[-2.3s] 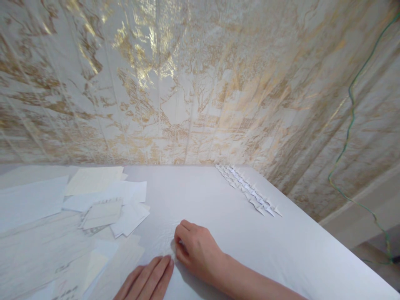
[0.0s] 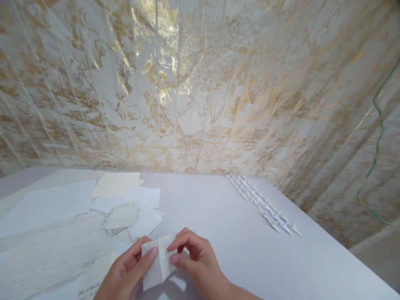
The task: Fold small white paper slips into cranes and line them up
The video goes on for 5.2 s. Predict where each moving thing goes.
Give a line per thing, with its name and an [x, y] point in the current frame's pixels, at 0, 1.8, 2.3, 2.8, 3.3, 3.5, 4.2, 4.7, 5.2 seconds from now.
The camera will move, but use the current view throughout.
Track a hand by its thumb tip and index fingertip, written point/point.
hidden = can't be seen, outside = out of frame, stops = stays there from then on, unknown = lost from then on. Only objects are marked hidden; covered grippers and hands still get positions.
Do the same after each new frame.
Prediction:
small white folded paper slip: [160, 261] [158, 287] [170, 255] [167, 249] [166, 246] [171, 255] [168, 260] [171, 268] [170, 273]
left hand: [159, 247]/[158, 254] [168, 266]/[167, 287] [165, 254]/[166, 246] [157, 250]/[155, 257] [157, 247]/[153, 253] [163, 256]/[161, 263] [161, 256]/[158, 262] [163, 265]/[166, 269] [165, 270]/[165, 274]
right hand: [169, 263]/[169, 252] [163, 286]/[173, 283] [171, 262]/[179, 252] [174, 262]/[173, 255] outside [171, 266]/[168, 256] [175, 253]/[169, 257] [178, 255]/[177, 263] [176, 262]/[173, 269]

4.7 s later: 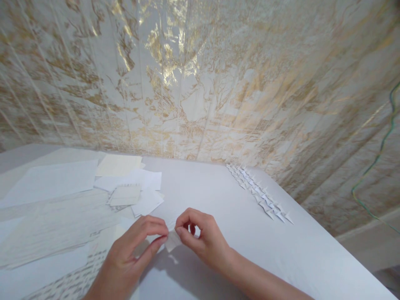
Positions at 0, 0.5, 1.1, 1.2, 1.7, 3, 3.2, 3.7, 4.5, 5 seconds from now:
left hand: [164, 238]/[167, 240] [167, 242]/[166, 245] [165, 241]/[163, 244] [167, 240]/[163, 240] [167, 237]/[163, 240] [168, 243]/[170, 255] [167, 241]/[162, 258] [169, 238]/[164, 256] [172, 239]/[163, 255] [169, 233]/[160, 252]
right hand: [178, 230]/[177, 236] [176, 236]/[174, 241] [168, 242]/[170, 238] [168, 240]/[169, 238] [173, 231]/[177, 242] [169, 240]/[171, 242] [167, 237]/[173, 241] [168, 239]/[170, 238] [162, 239]/[172, 240] [166, 230]/[172, 236]

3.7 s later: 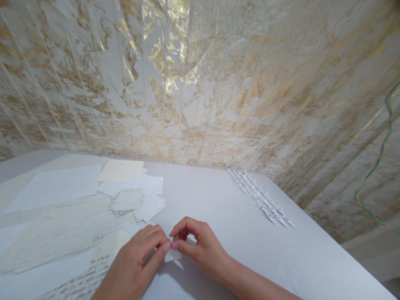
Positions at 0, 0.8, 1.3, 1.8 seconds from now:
right hand: [169, 244]/[172, 243] [164, 244]/[174, 246] [168, 235]/[174, 242] [170, 234]/[175, 243]

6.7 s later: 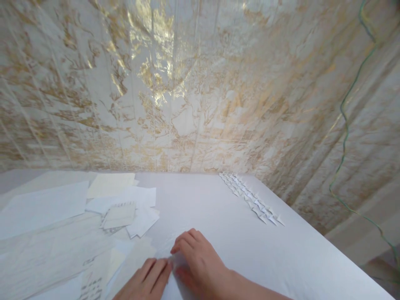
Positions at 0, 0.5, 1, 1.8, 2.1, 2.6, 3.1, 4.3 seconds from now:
small white folded paper slip: [173, 261] [166, 274] [163, 273] [163, 274] [163, 274] [161, 275] [160, 270] [173, 276]
right hand: [178, 269]/[172, 256] [172, 290]/[174, 286] [173, 294]/[169, 289] outside/[166, 289] [172, 299]/[167, 290] outside/[163, 290] [168, 299]/[162, 287] [175, 274]/[180, 276]

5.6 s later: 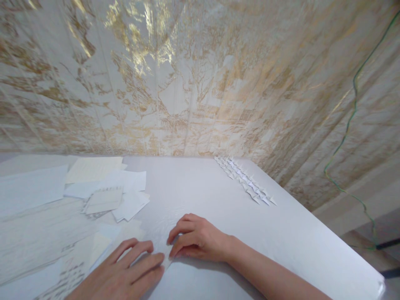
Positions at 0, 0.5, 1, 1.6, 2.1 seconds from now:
small white folded paper slip: [167, 260] [165, 259] [165, 258] [167, 250] [166, 251]
right hand: [171, 260]/[171, 259] [165, 256]/[170, 254] [164, 257]/[169, 255] [175, 244]/[166, 240] [169, 261]/[164, 238]

